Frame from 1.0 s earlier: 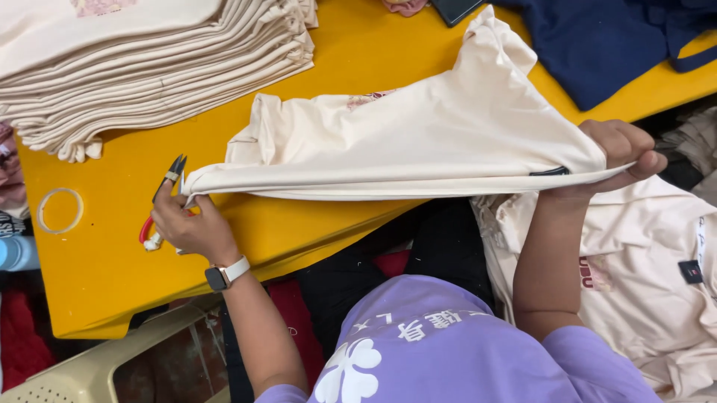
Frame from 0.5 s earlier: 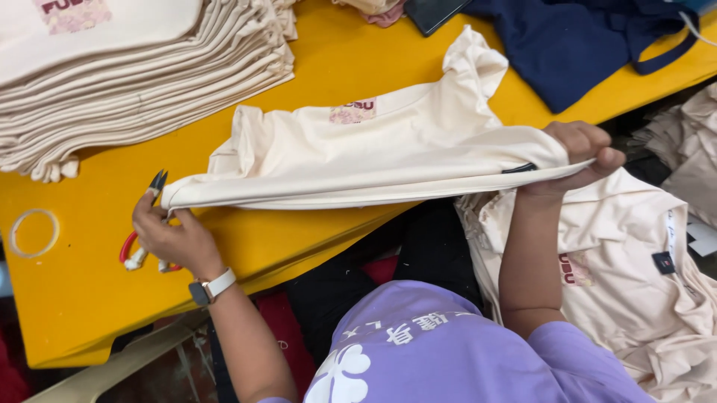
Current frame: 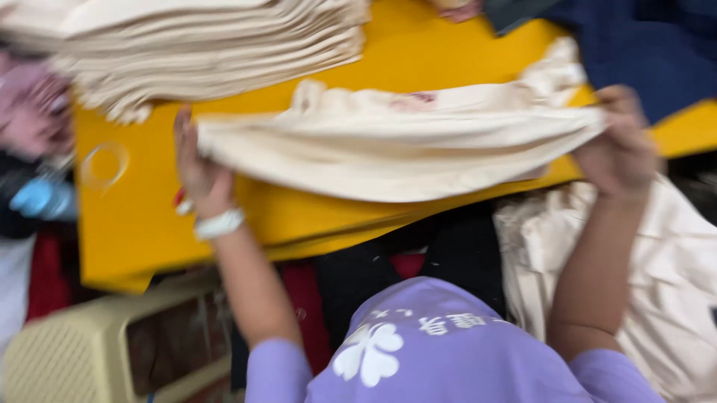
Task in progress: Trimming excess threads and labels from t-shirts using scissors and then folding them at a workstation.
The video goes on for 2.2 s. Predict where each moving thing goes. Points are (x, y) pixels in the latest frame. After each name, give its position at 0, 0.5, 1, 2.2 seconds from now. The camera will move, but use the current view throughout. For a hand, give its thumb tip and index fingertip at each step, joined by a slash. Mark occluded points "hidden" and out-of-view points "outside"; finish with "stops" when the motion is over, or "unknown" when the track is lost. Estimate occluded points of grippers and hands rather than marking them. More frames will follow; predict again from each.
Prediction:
cream t-shirt with printed logo: (398, 137) (403, 124) (407, 124) (415, 119)
small black thread snips: (212, 146) (208, 149) (198, 123) (400, 174)
left hand: (194, 129)/(182, 113) (219, 186)/(201, 190) (194, 135)/(185, 136) (421, 152)/(422, 158)
right hand: (609, 125)/(605, 93) (453, 176)/(482, 121) (456, 174)/(471, 136) (453, 175)/(476, 138)

